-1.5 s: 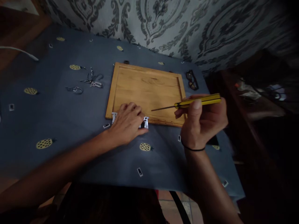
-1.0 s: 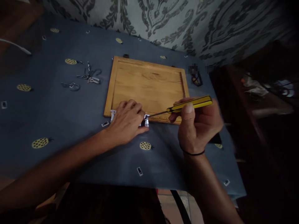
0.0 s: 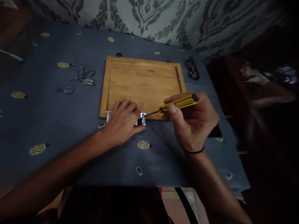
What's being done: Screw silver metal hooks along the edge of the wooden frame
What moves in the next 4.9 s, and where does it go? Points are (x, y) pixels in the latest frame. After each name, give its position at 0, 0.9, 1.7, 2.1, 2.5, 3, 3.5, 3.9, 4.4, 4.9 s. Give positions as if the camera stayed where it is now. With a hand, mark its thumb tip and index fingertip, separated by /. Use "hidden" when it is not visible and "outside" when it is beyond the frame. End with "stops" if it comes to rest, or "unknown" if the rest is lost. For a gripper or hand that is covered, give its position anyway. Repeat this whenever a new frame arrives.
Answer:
yellow and black screwdriver: (171, 106) (171, 101) (183, 100) (179, 101) (177, 106) (182, 103) (189, 104) (186, 105) (182, 104) (178, 108)
right hand: (166, 104)/(171, 104) (159, 108)/(167, 104) (182, 100)/(175, 99) (177, 101)/(171, 102) (170, 106)/(175, 107) (182, 102)/(171, 106) (185, 98)/(181, 107) (184, 99)/(179, 109) (178, 101)/(172, 104) (167, 112)/(171, 110)

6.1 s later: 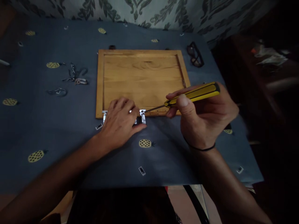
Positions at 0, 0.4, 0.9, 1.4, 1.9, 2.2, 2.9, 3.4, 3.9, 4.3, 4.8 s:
yellow and black screwdriver: (181, 100) (183, 101) (178, 102) (172, 100) (180, 101) (181, 102) (204, 97) (191, 100) (188, 102) (226, 95) (195, 98)
right hand: (173, 96)/(177, 98) (176, 97)/(179, 101) (169, 99)/(174, 102) (163, 100)/(169, 102) (180, 104)/(174, 101) (172, 105)/(176, 102) (211, 96)/(191, 100) (193, 100)/(180, 102) (185, 108)/(181, 107) (232, 91)/(220, 103) (188, 98)/(191, 102)

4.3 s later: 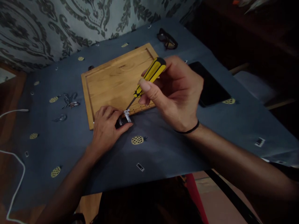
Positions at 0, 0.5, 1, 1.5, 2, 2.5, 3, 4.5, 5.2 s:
yellow and black screwdriver: (145, 83) (138, 91) (135, 95) (132, 95) (147, 84) (138, 94) (134, 94) (135, 95) (140, 91)
right hand: (135, 82)/(153, 89) (128, 94)/(141, 94) (127, 98)/(138, 96) (123, 104)/(136, 96) (131, 88)/(158, 93) (127, 97)/(146, 99) (125, 102)/(131, 92) (127, 99)/(138, 99) (127, 95)/(148, 97)

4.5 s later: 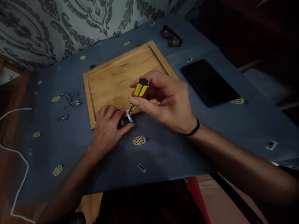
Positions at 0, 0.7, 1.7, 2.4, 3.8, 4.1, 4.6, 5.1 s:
yellow and black screwdriver: (137, 94) (142, 90) (133, 97) (138, 93) (141, 93) (140, 95) stops
right hand: (128, 98)/(140, 98) (129, 94)/(151, 96) (124, 102)/(141, 101) (128, 97)/(147, 99) (128, 96)/(147, 101) (129, 96)/(146, 101) (129, 98)/(143, 103) (129, 98)/(142, 105)

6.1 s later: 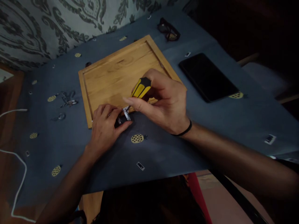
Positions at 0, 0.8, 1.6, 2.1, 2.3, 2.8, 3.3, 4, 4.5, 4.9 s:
yellow and black screwdriver: (137, 93) (137, 91) (134, 91) (137, 91) (139, 89) (137, 90) (134, 92) (143, 87) (142, 90) (140, 95)
right hand: (122, 95)/(141, 99) (124, 93)/(136, 93) (122, 99)/(134, 99) (124, 94)/(140, 94) (127, 90)/(138, 90) (126, 94)/(133, 91) (125, 98)/(129, 97) (127, 89)/(139, 90) (129, 89)/(141, 94) (132, 95)/(134, 98)

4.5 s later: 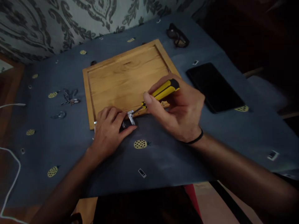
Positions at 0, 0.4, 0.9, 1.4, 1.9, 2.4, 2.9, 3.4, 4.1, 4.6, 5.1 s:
yellow and black screwdriver: (154, 98) (150, 103) (147, 104) (141, 101) (138, 104) (135, 110) (142, 110) (148, 109) (133, 112) (137, 116) hidden
right hand: (140, 95)/(152, 102) (141, 102)/(144, 105) (140, 102)/(138, 104) (133, 104)/(132, 100) (140, 108)/(131, 98) (129, 116)/(132, 107) unknown

